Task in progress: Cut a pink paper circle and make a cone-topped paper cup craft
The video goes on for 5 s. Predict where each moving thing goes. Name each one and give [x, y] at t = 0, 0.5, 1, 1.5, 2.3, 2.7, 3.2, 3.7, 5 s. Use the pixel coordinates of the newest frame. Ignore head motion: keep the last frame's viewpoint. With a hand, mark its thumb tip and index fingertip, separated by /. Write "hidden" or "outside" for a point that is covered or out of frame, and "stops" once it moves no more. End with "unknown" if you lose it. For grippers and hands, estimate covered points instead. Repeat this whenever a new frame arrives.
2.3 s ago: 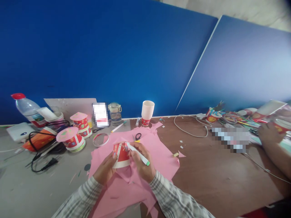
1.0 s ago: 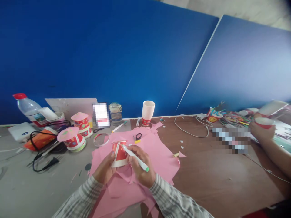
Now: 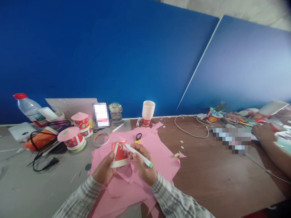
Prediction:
white marker with green end: [140, 156] [138, 157] [140, 155] [139, 157] [135, 164] [133, 168] [137, 161] [136, 159] [138, 157]
left hand: [113, 154]/[120, 148] [116, 155]/[122, 148] [114, 155]/[121, 148] [115, 156]/[121, 149] [106, 152]/[122, 148] [116, 155]/[122, 147] [120, 158]/[124, 149] stops
right hand: [134, 153]/[131, 147] [132, 155]/[129, 149] [134, 151]/[131, 147] [133, 154]/[130, 148] [129, 162]/[127, 150] [126, 166]/[124, 155] [130, 158]/[126, 151] [130, 156]/[125, 150] [132, 153]/[129, 146]

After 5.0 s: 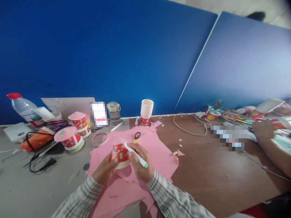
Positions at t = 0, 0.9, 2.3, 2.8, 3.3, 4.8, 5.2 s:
left hand: [118, 160]/[123, 148] [115, 157]/[122, 147] [117, 159]/[123, 147] [115, 160]/[121, 148] [113, 157]/[120, 148] [120, 161]/[123, 147] [119, 162]/[123, 148]

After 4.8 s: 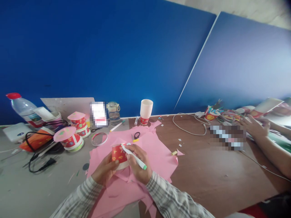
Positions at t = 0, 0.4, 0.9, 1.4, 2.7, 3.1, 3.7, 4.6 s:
red paper cup with pink cone top: [120, 156] [119, 156] [120, 156] [118, 155] [118, 156] [118, 156] [117, 156] [117, 149]
white marker with green end: [135, 157] [135, 158] [136, 157] [137, 156] [136, 159] [137, 157] [137, 158] [126, 176]
left hand: [119, 161]/[123, 147] [119, 162]/[122, 148] [118, 162]/[122, 148] [114, 161]/[120, 149] [115, 162]/[120, 149] [114, 162]/[120, 148] [113, 162]/[119, 149] [111, 155]/[121, 149]
right hand: [129, 154]/[124, 149] [129, 156]/[124, 151] [130, 153]/[126, 147] [132, 152]/[127, 146] [130, 155]/[125, 150] [132, 153]/[127, 148] [132, 154]/[127, 149] [118, 174]/[114, 162]

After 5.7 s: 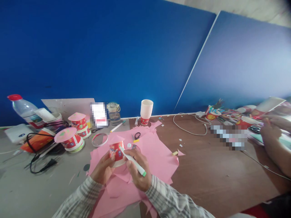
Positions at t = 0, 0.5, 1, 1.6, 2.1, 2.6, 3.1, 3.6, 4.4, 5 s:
white marker with green end: [134, 163] [132, 162] [131, 162] [131, 165] [131, 169] [133, 161] [134, 159] [137, 158] [137, 156] [138, 160]
left hand: [115, 156]/[119, 146] [116, 158]/[120, 146] [116, 158]/[120, 146] [113, 156]/[117, 145] [112, 154]/[116, 145] [115, 156]/[119, 145] [115, 157]/[120, 146] [110, 156]/[117, 145] [107, 155]/[116, 148] [104, 154]/[113, 149]
right hand: [128, 161]/[124, 154] [127, 160]/[122, 155] [126, 160]/[121, 155] [125, 162]/[120, 158] [125, 164]/[119, 165] [127, 158]/[124, 153] [128, 156]/[124, 152] [130, 154]/[127, 151] [132, 153]/[128, 150] [133, 156]/[126, 158]

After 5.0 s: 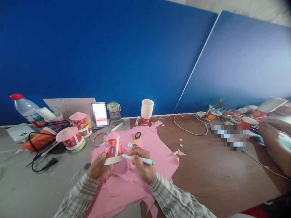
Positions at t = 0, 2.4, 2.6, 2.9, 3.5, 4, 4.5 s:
white marker with green end: [138, 159] [146, 140] [145, 139] [140, 141] [146, 138] [144, 147] [135, 165]
yellow marker cap: [137, 140] [137, 140] [137, 140] [136, 141] [138, 139] [133, 146] [117, 162]
left hand: [105, 153]/[113, 148] [113, 153]/[113, 144] [115, 153]/[111, 142] [119, 155]/[115, 142] [119, 156]/[109, 140] [118, 170]/[123, 161] [118, 165]/[122, 156]
right hand: [134, 155]/[127, 157] [141, 142]/[140, 133] [141, 142]/[139, 132] [139, 145]/[135, 137] [141, 142]/[141, 133] [136, 149]/[138, 139] [127, 166]/[126, 157]

